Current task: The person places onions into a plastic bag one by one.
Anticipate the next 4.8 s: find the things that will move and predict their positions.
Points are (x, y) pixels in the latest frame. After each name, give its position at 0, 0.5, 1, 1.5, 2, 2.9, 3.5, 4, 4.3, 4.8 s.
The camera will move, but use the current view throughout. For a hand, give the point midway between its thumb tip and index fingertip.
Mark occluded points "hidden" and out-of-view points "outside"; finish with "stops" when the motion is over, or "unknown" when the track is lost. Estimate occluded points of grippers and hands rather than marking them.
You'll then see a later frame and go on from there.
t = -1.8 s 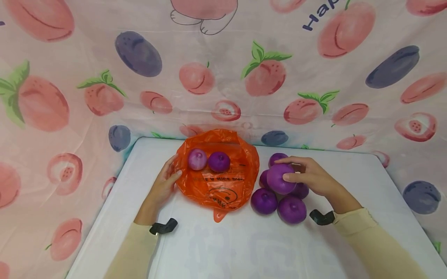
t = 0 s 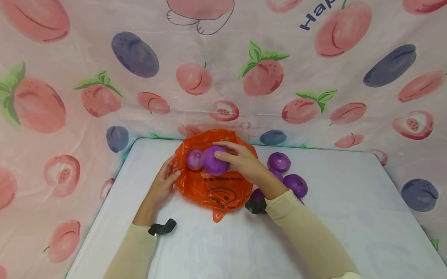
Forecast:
bright purple onion: (216, 160) (203, 164) (200, 167) (199, 171) stops
right hand: (215, 149) (204, 155) (201, 159) (198, 161) (197, 164) (196, 164) (197, 163) (199, 164) (207, 159) (230, 148)

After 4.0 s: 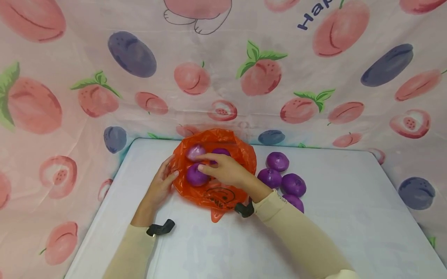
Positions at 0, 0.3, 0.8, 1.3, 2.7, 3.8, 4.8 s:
right hand: (197, 164) (205, 159) (229, 148) (259, 140) (290, 166) (288, 180) (289, 178)

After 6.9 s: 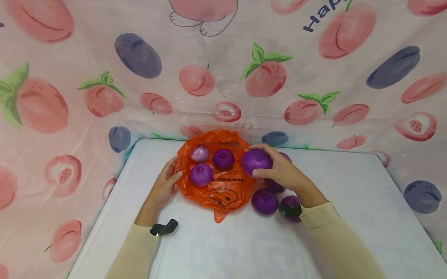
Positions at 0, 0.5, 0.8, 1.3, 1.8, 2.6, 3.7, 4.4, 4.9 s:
dark purple onion: (257, 163) (239, 161) (231, 160) (222, 163) (221, 164) (221, 168) stops
right hand: (251, 160) (234, 155) (225, 155) (217, 158) (217, 160) (219, 163) (220, 165) (217, 158) (230, 151)

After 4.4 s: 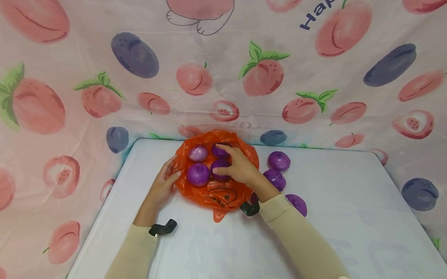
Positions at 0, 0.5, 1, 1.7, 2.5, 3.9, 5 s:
right hand: (216, 157) (228, 150) (252, 145) (285, 156) (297, 180) (293, 203) (291, 202)

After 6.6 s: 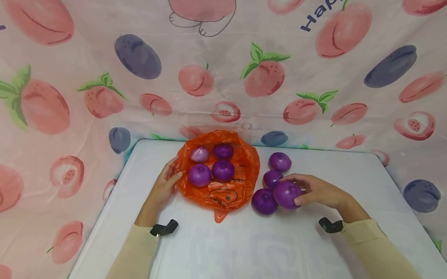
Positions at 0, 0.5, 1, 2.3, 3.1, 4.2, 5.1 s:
bright purple onion: (287, 194) (278, 183) (260, 169) (220, 150) (209, 151) (211, 157) (214, 163)
right hand: (288, 190) (278, 179) (259, 166) (220, 146) (210, 146) (211, 151) unknown

